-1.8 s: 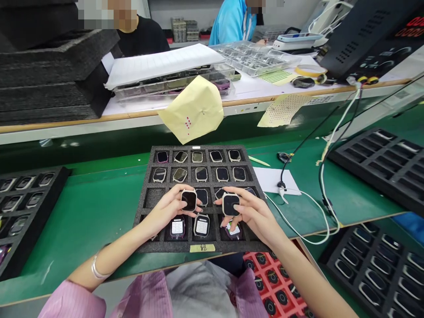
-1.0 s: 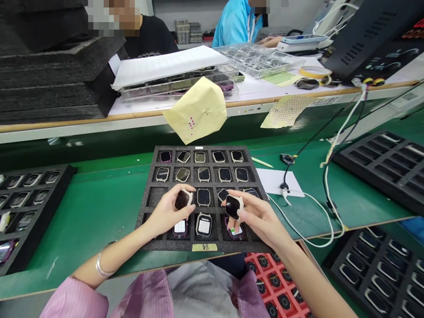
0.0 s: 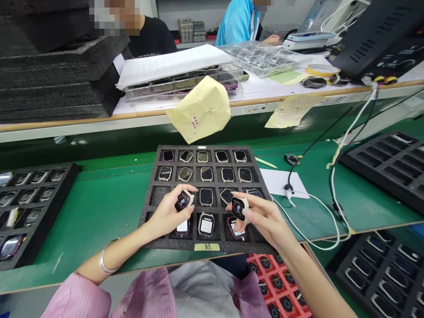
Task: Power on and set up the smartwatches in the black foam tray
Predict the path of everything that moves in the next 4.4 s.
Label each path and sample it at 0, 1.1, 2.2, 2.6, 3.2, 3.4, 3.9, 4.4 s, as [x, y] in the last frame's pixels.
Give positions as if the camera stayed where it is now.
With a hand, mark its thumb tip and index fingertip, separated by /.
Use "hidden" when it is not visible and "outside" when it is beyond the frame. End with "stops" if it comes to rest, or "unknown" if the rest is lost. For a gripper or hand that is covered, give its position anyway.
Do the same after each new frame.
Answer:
silver square smartwatch: [184, 201] [181, 196] [181, 197] [189, 195] [191, 198] [192, 199] [191, 201] [184, 199]
silver square smartwatch: [239, 208] [241, 205] [242, 206] [242, 205] [242, 206] [243, 208] [265, 223] [265, 226]
left hand: [192, 205]/[196, 190] [190, 201]/[192, 186] [190, 200]/[192, 186] [193, 201]/[195, 183] [192, 202]/[197, 186] [193, 201]/[197, 187] [198, 198]/[198, 191] [189, 196]/[190, 188]
right hand: [243, 210]/[231, 191] [244, 208]/[235, 191] [245, 207]/[236, 191] [244, 206]/[234, 190] [243, 208]/[233, 185] [241, 206]/[232, 187] [260, 233]/[254, 209] [249, 194]/[249, 191]

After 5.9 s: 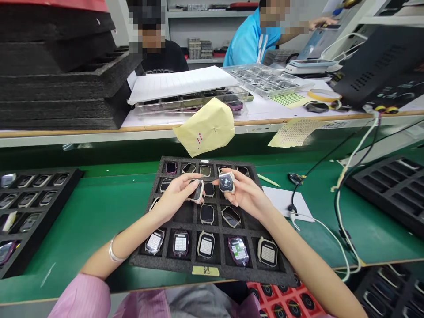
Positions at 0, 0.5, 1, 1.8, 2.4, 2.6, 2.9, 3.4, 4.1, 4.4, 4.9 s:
silver square smartwatch: [226, 182] [222, 185] [222, 189] [222, 192] [224, 191] [223, 191] [224, 192] [224, 192] [223, 190] [224, 192] [225, 195]
left hand: [201, 182]/[204, 180] [199, 198]/[202, 181] [199, 198]/[204, 184] [198, 198]/[202, 184] [198, 198]/[202, 184] [197, 197]/[201, 183] [198, 196]/[201, 181] [194, 197]/[199, 185] [200, 196]/[200, 179] [197, 194]/[202, 182] [198, 199]/[203, 184]
right hand: [232, 181]/[222, 170] [229, 185]/[219, 174] [227, 189]/[218, 177] [224, 192]/[215, 179] [226, 191]/[217, 178] [226, 191]/[217, 179] [227, 192]/[217, 179] [227, 191]/[218, 180] [228, 189]/[216, 179] [224, 194]/[217, 180] [224, 197]/[216, 180]

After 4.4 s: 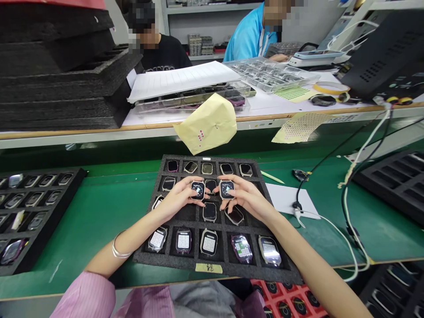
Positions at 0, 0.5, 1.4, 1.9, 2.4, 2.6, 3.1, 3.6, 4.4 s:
silver square smartwatch: [227, 189] [227, 192] [229, 191] [227, 192] [234, 190] [238, 188] [241, 194] [237, 194] [236, 197]
silver square smartwatch: [197, 190] [200, 192] [200, 200] [188, 216] [194, 218] stops
silver square smartwatch: [209, 211] [209, 211] [209, 211] [209, 211] [214, 212] [217, 198] [212, 192] stops
left hand: [200, 191]/[204, 180] [200, 197]/[206, 182] [206, 194]/[205, 186] [192, 224]/[196, 204] [220, 216]/[218, 212] [225, 190]/[221, 197] [225, 198]/[221, 191] [220, 202]/[222, 190] [218, 200]/[222, 187]
right hand: [227, 191]/[220, 178] [227, 195]/[219, 177] [229, 189]/[221, 171] [229, 196]/[219, 175] [238, 189]/[228, 175] [243, 189]/[235, 174] [248, 193]/[234, 178] [242, 196]/[231, 179] [240, 198]/[228, 182]

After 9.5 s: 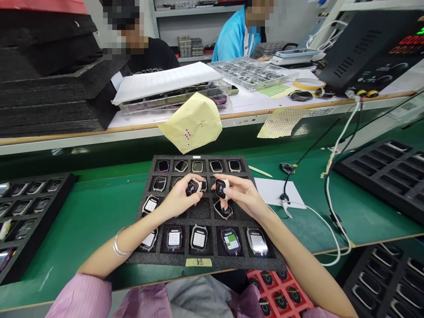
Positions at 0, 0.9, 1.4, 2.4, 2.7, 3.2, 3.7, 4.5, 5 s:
silver square smartwatch: [221, 188] [220, 189] [221, 188] [219, 187] [221, 188] [222, 189] [249, 205] hidden hidden
silver square smartwatch: [193, 187] [195, 189] [195, 188] [198, 187] [198, 187] [200, 189] [201, 192] [192, 186] [192, 190]
silver square smartwatch: [223, 209] [223, 209] [223, 209] [223, 209] [223, 209] [223, 209] [223, 209] [226, 184] [219, 186]
left hand: [201, 193]/[204, 181] [200, 195]/[205, 185] [201, 194]/[204, 183] [202, 192]/[205, 179] [200, 191]/[204, 178] [204, 191]/[205, 181] [209, 188]/[210, 184] [204, 192]/[201, 181] [205, 194]/[203, 183]
right hand: [224, 190]/[215, 174] [222, 192]/[212, 176] [223, 191]/[214, 176] [220, 189]/[212, 175] [221, 189]/[213, 173] [219, 189]/[213, 173] [248, 215]/[240, 195] [222, 181]/[220, 180] [224, 185]/[214, 173]

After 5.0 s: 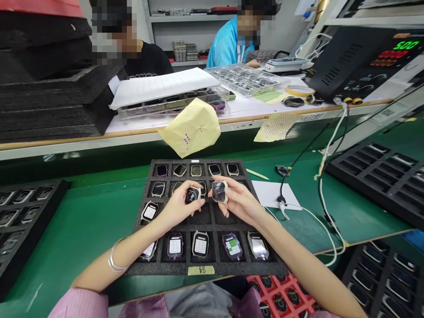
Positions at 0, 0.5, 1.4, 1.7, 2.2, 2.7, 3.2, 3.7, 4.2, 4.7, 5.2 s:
silver square smartwatch: [219, 191] [219, 198] [218, 198] [218, 198] [218, 198] [217, 199] [218, 198] [219, 197] [220, 198] [224, 209] [226, 213]
right hand: [225, 190]/[214, 177] [223, 197]/[211, 183] [222, 198]/[210, 183] [221, 198]/[209, 184] [221, 197]/[210, 183] [220, 199]/[209, 185] [221, 198]/[210, 181] [219, 198]/[210, 180] [218, 197]/[210, 181] [222, 219]/[216, 198] [234, 190]/[236, 181]

